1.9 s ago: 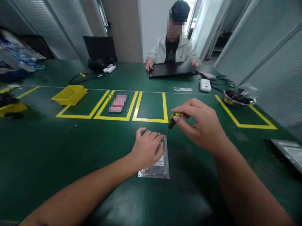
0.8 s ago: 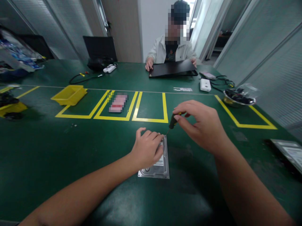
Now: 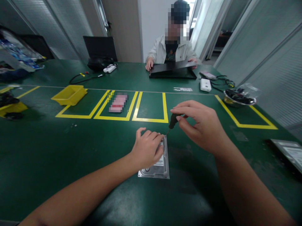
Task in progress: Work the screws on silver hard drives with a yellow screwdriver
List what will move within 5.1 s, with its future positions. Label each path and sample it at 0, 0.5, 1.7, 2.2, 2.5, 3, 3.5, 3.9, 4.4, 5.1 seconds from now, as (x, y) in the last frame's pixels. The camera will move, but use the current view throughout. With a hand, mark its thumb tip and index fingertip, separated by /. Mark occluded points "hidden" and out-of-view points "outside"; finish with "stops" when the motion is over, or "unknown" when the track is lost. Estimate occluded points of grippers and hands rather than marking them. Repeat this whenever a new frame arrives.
right hand: (180, 117)/(171, 114) (173, 117)/(177, 114) (180, 118)/(172, 114) (185, 119)/(174, 116) (184, 118)/(175, 116) (184, 118)/(174, 117) (177, 117)/(171, 114) (174, 118)/(171, 113) (179, 117)/(172, 115) (177, 118)/(173, 115)

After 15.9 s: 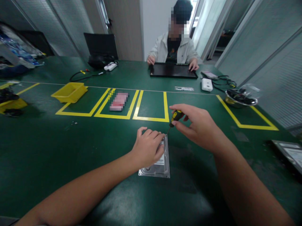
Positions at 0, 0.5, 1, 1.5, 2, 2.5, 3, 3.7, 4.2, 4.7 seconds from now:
yellow and black screwdriver: (174, 119) (190, 116) (183, 123) (184, 132) (190, 137) (194, 141) stops
left hand: (163, 144)/(167, 136) (162, 145)/(166, 137) (162, 146)/(165, 139) (161, 147)/(163, 139) (161, 147)/(164, 139) (161, 149)/(165, 140) (163, 145)/(166, 139) (113, 126)/(112, 122) (65, 126)/(65, 123) unknown
right hand: (176, 122)/(169, 109) (191, 121)/(188, 103) (185, 127)/(183, 124) (185, 135)/(187, 133) (189, 142)/(191, 139) (161, 158)/(161, 155) (154, 173)/(155, 172) (150, 185)/(146, 167) stops

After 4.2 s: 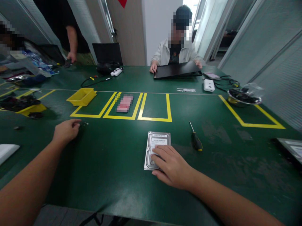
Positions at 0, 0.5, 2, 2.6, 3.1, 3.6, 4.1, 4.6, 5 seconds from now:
small silver screw: (84, 124) hidden hidden (149, 133) (147, 140) (149, 146) stops

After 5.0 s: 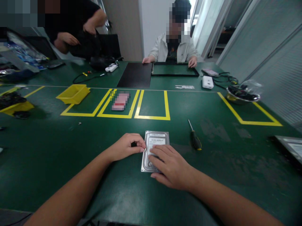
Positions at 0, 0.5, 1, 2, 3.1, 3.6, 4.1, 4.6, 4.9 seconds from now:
yellow and black screwdriver: (194, 136) (194, 136) (194, 136) (191, 131) (196, 126) (191, 134) (152, 136) (144, 135) (143, 135)
right hand: (153, 176)/(148, 160) (153, 177)/(149, 160) (153, 179)/(149, 160) (192, 137)/(194, 136) (198, 130)/(201, 129) (194, 134)/(195, 126) (154, 138)/(150, 129) (145, 135)/(142, 127) (144, 135)/(140, 128)

